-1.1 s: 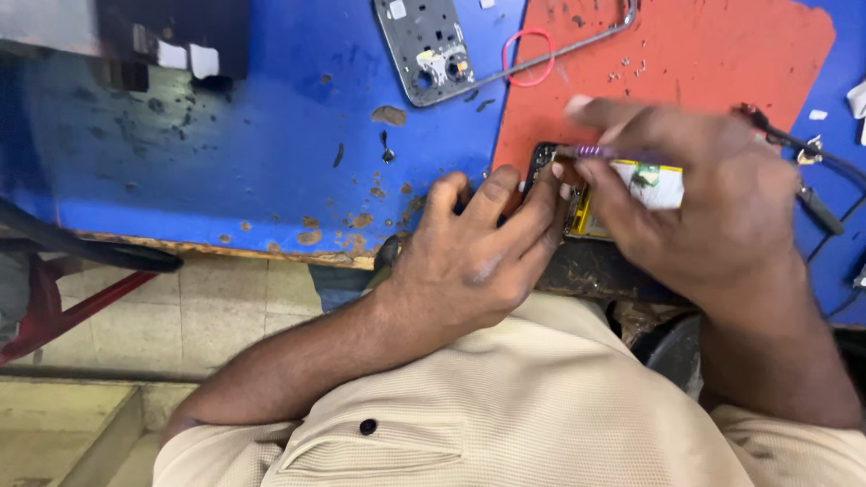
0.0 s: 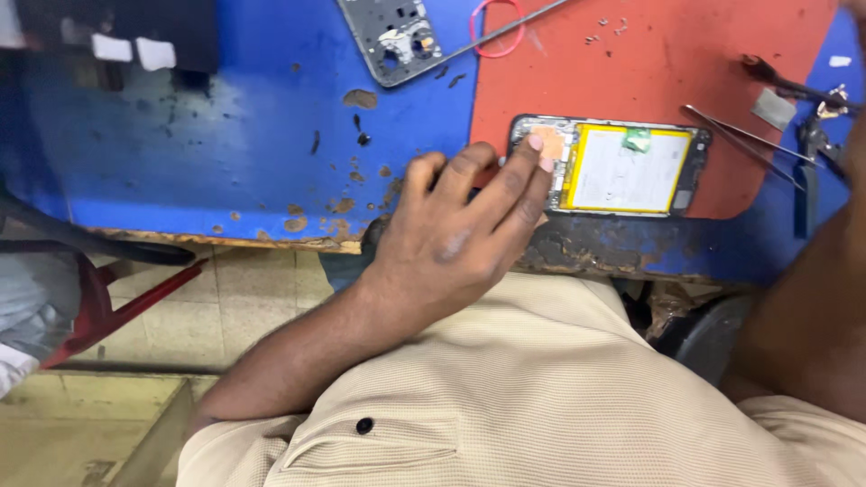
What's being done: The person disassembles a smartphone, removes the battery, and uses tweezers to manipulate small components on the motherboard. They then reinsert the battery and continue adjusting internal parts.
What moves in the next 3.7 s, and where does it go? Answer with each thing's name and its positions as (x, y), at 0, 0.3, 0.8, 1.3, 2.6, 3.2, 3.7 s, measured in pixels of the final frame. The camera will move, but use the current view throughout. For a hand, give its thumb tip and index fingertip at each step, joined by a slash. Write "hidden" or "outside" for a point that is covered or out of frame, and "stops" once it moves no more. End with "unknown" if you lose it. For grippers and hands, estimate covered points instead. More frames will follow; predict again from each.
opened smartphone: (610, 168) (610, 168) (612, 168) (618, 170) (555, 188) (543, 228) (543, 230)
left hand: (526, 215)/(542, 163) (523, 214)/(542, 169) (521, 214)/(542, 176) (522, 224)/(564, 135) (575, 222)/(570, 191) (565, 254)/(554, 227) (566, 255)/(563, 220)
right hand: (706, 107)/(738, 89) (749, 102)/(775, 87) (623, 206)/(631, 184) (605, 216)/(616, 185) (599, 232)/(614, 203) (600, 248)/(600, 240) (595, 248)/(600, 242)

